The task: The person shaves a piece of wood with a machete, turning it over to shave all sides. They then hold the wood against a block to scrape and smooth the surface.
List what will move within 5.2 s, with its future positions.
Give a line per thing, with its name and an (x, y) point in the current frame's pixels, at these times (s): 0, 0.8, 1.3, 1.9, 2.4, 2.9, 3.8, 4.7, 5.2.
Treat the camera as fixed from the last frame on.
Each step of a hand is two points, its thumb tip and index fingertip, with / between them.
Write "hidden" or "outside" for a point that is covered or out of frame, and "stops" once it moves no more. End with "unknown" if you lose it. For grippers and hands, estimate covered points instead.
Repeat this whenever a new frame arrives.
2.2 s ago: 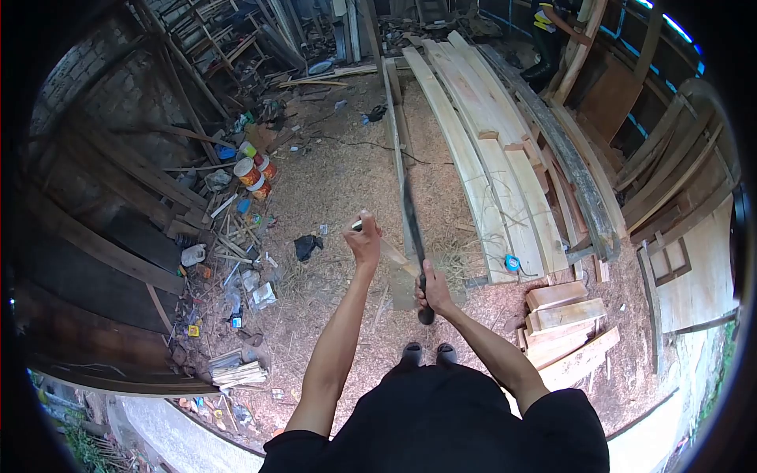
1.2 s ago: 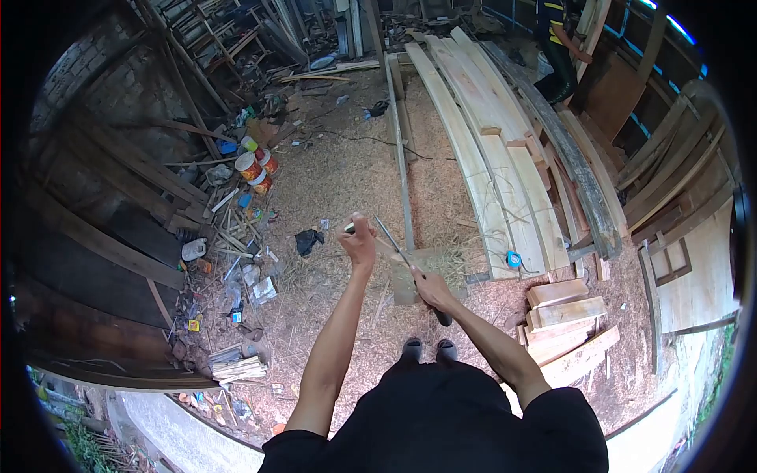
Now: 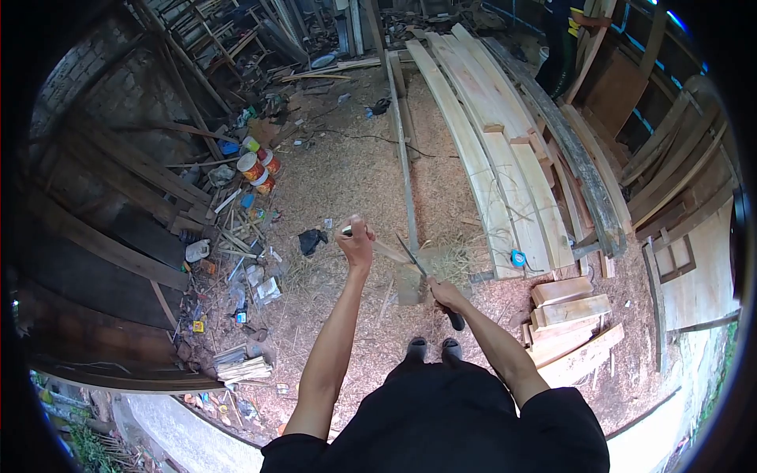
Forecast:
black-handled machete: (427, 278) (437, 290) (434, 279) (416, 248) (415, 262) (416, 265) (391, 264) (419, 270) (413, 271)
left hand: (355, 214)/(361, 231) (346, 215)/(353, 231) (349, 198)/(364, 215) (352, 204)/(363, 222) (353, 207)/(363, 227) (345, 208)/(357, 226) (332, 223)/(345, 242) (331, 227)/(345, 248) (322, 234)/(336, 252)
right hand: (429, 276)/(435, 298) (438, 289)/(442, 305) (436, 278)/(443, 300) (423, 259)/(423, 282) (416, 260)/(421, 283) (418, 263)/(425, 287) (403, 275)/(409, 285) (424, 272)/(431, 288) (419, 275)/(427, 289)

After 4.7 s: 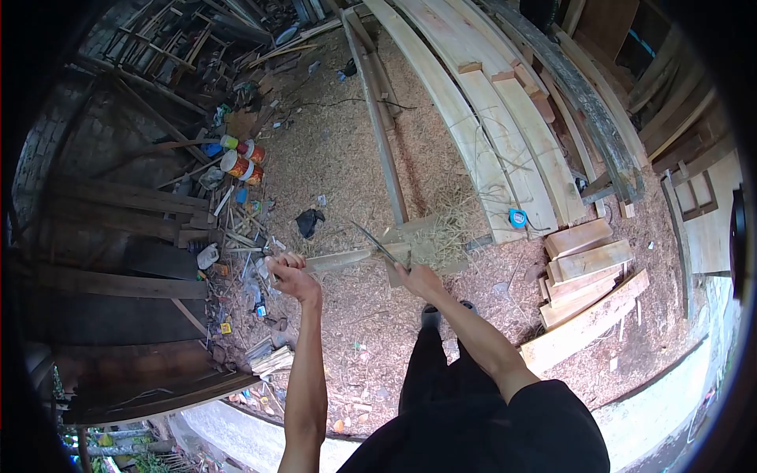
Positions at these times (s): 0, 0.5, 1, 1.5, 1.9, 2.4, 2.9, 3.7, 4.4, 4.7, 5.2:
black-handled machete: (393, 260) (384, 264) (413, 268) (421, 265) (425, 269) (376, 261) (386, 268) (405, 269) (397, 267) (399, 267) (423, 269)
left hand: (263, 256)/(285, 272) (261, 262)/(282, 275) (267, 257)/(286, 271) (270, 252)/(291, 266) (267, 250)/(287, 254) (264, 263)/(285, 266) (265, 253)/(289, 256) (267, 253)/(293, 258) (264, 251)/(289, 254) (260, 259)/(287, 264) (263, 255)/(285, 257)
right hand: (397, 264)/(411, 275) (388, 270)/(405, 279) (413, 272)/(423, 281) (420, 265)/(431, 281) (423, 272)/(435, 285) (382, 264)/(394, 277) (389, 277)/(397, 285) (404, 271)/(413, 284) (402, 272)/(409, 284) (406, 273)/(417, 286) (425, 276)/(434, 289)

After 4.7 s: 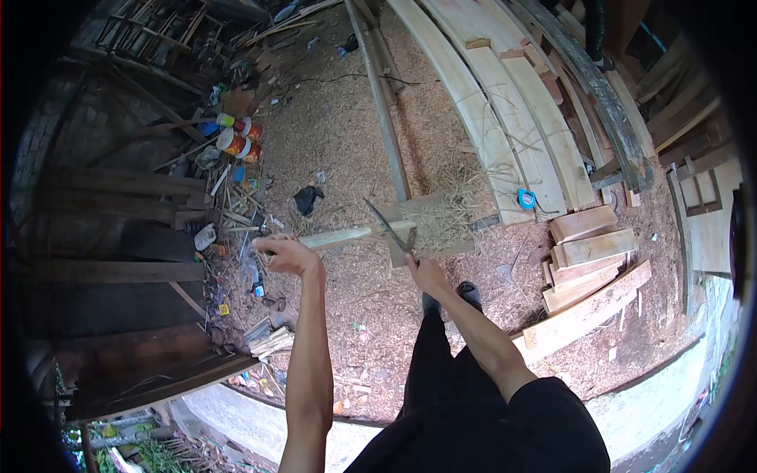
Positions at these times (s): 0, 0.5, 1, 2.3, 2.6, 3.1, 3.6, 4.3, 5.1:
black-handled machete: (403, 247) (428, 249) (423, 249) (462, 224) (447, 191) (434, 147) (388, 147) (400, 178) (361, 205)
long thin wooden slat: (335, 236) (333, 236) (335, 235) (306, 259) (331, 233) (353, 221) (360, 184) (369, 220) (343, 231)
left hand: (254, 240)/(282, 245) (256, 236)/(280, 237) (258, 233)/(283, 235) (215, 271)/(234, 275) (234, 285)/(248, 288) (296, 274)/(305, 270) (356, 215)/(354, 201) (362, 215)/(358, 203) (319, 200)/(311, 193)
right hand: (411, 253)/(421, 268) (429, 256)/(438, 270) (423, 251)/(429, 270) (445, 225)/(452, 237) (425, 180)/(424, 183) (404, 152)/(407, 155) (365, 184)/(379, 182) (390, 214)/(404, 218) (356, 239)/(375, 247)

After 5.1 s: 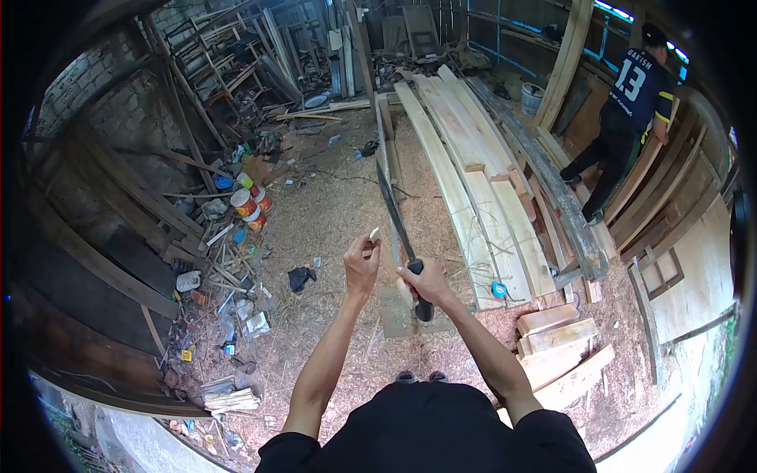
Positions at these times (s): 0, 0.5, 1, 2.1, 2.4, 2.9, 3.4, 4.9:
black-handled machete: (408, 248) (412, 289) (402, 284) (405, 300) (406, 304) (407, 304) (410, 308) (420, 318)
left hand: (377, 243)/(373, 237) (382, 242)/(378, 240) (369, 236)/(376, 258) (359, 245)/(363, 267) (346, 249)/(352, 270) (352, 243)/(356, 265) (334, 242)/(340, 262) (339, 239)/(344, 261)
right hand: (400, 270)/(411, 278) (411, 307)/(419, 310) (408, 292)/(408, 313) (408, 300)/(410, 318) (408, 303)/(407, 321) (410, 310)/(415, 326) (413, 311)/(416, 325) (423, 315)/(426, 330)

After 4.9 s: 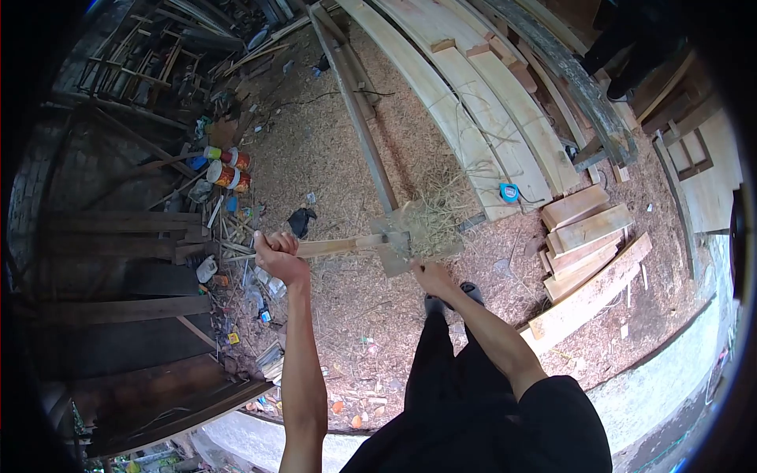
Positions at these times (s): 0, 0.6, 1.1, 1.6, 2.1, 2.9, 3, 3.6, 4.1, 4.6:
black-handled machete: (412, 261) (422, 254) (431, 265) (363, 255) (369, 257) (366, 265) (395, 257) (420, 260) (405, 255) (375, 245)
long thin wooden slat: (332, 246) (332, 245) (330, 248) (334, 253) (326, 261) (316, 264) (317, 266) (330, 245) stops
left hand: (256, 233)/(272, 255) (259, 231)/(276, 252) (253, 233)/(277, 251) (264, 225)/(289, 247) (263, 242)/(284, 262) (258, 248)/(273, 271) (255, 252)/(272, 273) (260, 229)/(275, 253) (258, 226)/(278, 243) (264, 223)/(285, 240)
right hand: (412, 260)/(424, 272) (428, 257)/(439, 272) (431, 266)/(438, 288) (372, 260)/(378, 261) (371, 265)/(388, 272) (365, 266)/(380, 276) (392, 260)/(407, 268) (419, 259)/(436, 268) (403, 252)/(414, 268) (376, 248)/(393, 263)

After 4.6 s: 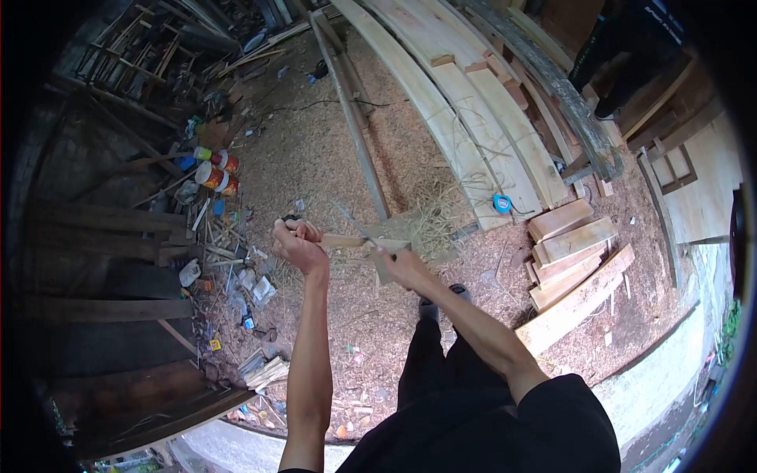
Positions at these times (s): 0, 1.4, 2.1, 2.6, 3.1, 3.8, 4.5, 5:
black-handled machete: (378, 248) (417, 265) (425, 268) (347, 258) (384, 259) (395, 266) (405, 266) (399, 260)
left hand: (276, 219)/(297, 237) (260, 225)/(275, 242) (264, 221)/(281, 235) (268, 226)/(289, 241) (270, 237)/(290, 252) (255, 243)/(275, 256) (257, 236)/(278, 248) (256, 243)/(274, 255)
right hand: (381, 251)/(395, 267) (416, 264)/(425, 278) (427, 269)/(433, 290) (357, 264)/(373, 288) (383, 262)/(390, 275) (395, 267)/(401, 277) (405, 265)/(411, 271) (401, 264)/(409, 273)

